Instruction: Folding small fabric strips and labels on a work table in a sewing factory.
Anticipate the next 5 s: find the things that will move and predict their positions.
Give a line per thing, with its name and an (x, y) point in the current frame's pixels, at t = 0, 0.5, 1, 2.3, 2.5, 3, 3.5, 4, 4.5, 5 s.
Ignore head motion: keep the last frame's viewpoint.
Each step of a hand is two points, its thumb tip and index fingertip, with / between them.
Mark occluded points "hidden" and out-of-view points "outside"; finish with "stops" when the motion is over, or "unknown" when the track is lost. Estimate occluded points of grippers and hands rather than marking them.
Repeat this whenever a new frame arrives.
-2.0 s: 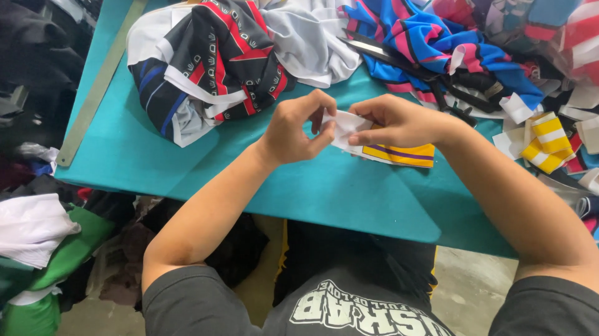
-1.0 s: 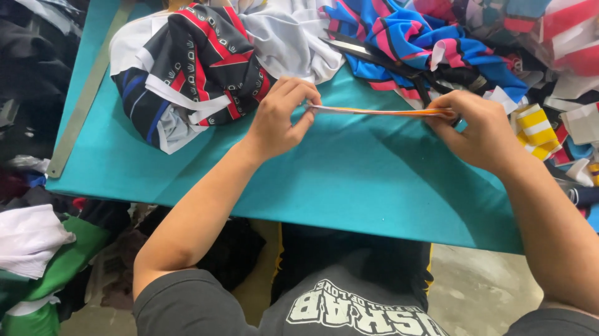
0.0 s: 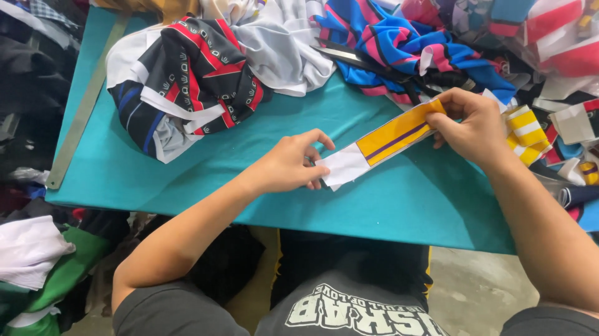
yellow and white fabric strip with purple stripe: (382, 144) (397, 141) (410, 119) (399, 131) (400, 130) (408, 128) (404, 127) (371, 149) (377, 155) (372, 156)
left hand: (327, 171)/(331, 155) (379, 166)/(383, 150) (412, 192)/(429, 139) (346, 166)/(352, 166) (359, 168)/(356, 170) (363, 171)/(356, 167) (363, 166)/(352, 163) (352, 133)/(342, 141) (362, 154)/(348, 152) (362, 155)/(357, 145)
right hand: (429, 114)/(427, 111) (430, 116)/(426, 113) (434, 115)/(429, 107) (440, 92)/(440, 87) (438, 91)/(438, 89) (443, 90)/(445, 85) (436, 92)/(440, 90) (375, 150)/(375, 148) (408, 167)/(402, 133) (384, 138)/(389, 128)

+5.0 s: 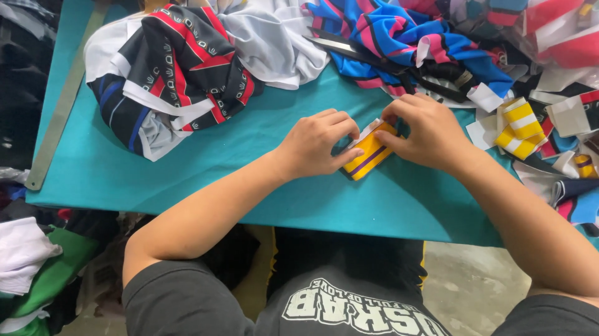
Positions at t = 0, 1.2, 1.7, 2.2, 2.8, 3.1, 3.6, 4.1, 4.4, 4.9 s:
yellow and white fabric strip with purple stripe: (368, 151) (367, 126) (369, 121) (364, 148) (365, 167) (362, 172) (375, 135) (367, 150) (365, 147) (378, 124)
left hand: (357, 150)/(352, 140) (347, 125)/(360, 116) (343, 126)/(345, 124) (353, 133)/(357, 131) (356, 146)/(363, 145) (357, 150)/(364, 147) (366, 156)/(373, 119) (372, 145)/(371, 112) (365, 137)/(359, 126) (370, 140)/(371, 111)
right hand: (380, 132)/(385, 122) (383, 123)/(374, 111) (377, 124)/(370, 108) (363, 162)/(360, 139) (359, 156)/(352, 160) (358, 155)/(352, 162) (383, 122)/(374, 120) (366, 138)/(359, 138) (367, 139)/(358, 136) (383, 121)/(379, 111)

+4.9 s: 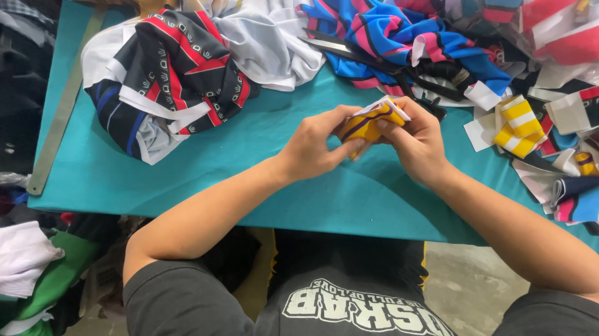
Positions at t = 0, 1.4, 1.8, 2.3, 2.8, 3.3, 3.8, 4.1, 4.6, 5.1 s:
yellow and white fabric strip with purple stripe: (373, 125) (365, 152) (360, 163) (361, 145) stops
left hand: (365, 141)/(365, 112) (366, 154)/(361, 138) (365, 149)/(348, 158) (357, 125)/(348, 139) (356, 132)/(355, 125) (352, 129)/(351, 120) (354, 133)/(350, 124) (353, 135)/(350, 122) (352, 133)/(354, 122) (355, 133)/(355, 123)
right hand: (377, 122)/(373, 112) (367, 143)/(361, 136) (362, 150)/(358, 133) (364, 136)/(356, 133) (370, 127)/(359, 121) (372, 127)/(358, 121) (378, 136)/(355, 122) (371, 125)/(356, 113) (364, 130)/(358, 118) (366, 131)/(357, 121)

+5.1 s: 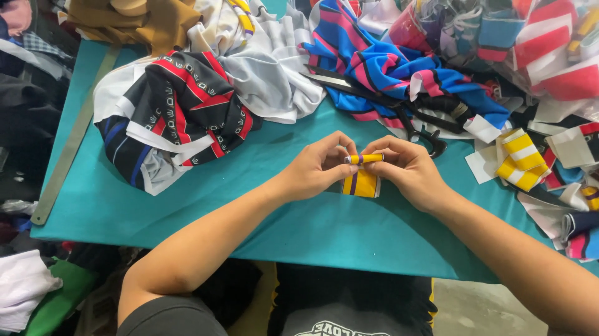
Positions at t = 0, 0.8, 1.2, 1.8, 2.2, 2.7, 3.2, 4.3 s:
yellow and white fabric strip with purple stripe: (362, 175) (362, 170) (359, 169) (357, 163) (359, 162) (362, 159) (362, 162) (403, 127)
left hand: (357, 167)/(357, 157) (355, 165)/(355, 154) (350, 160)/(351, 152) (350, 164)/(348, 150) (358, 166)/(363, 140) (356, 164)/(357, 148) (358, 167)/(354, 151) (421, 127)/(395, 142)
right hand: (368, 164)/(359, 154) (367, 164)/(358, 149) (370, 164)/(361, 149) (366, 165)/(362, 148) (364, 165)/(362, 150) (367, 166)/(363, 149) (366, 174)/(361, 151) (434, 123)/(410, 126)

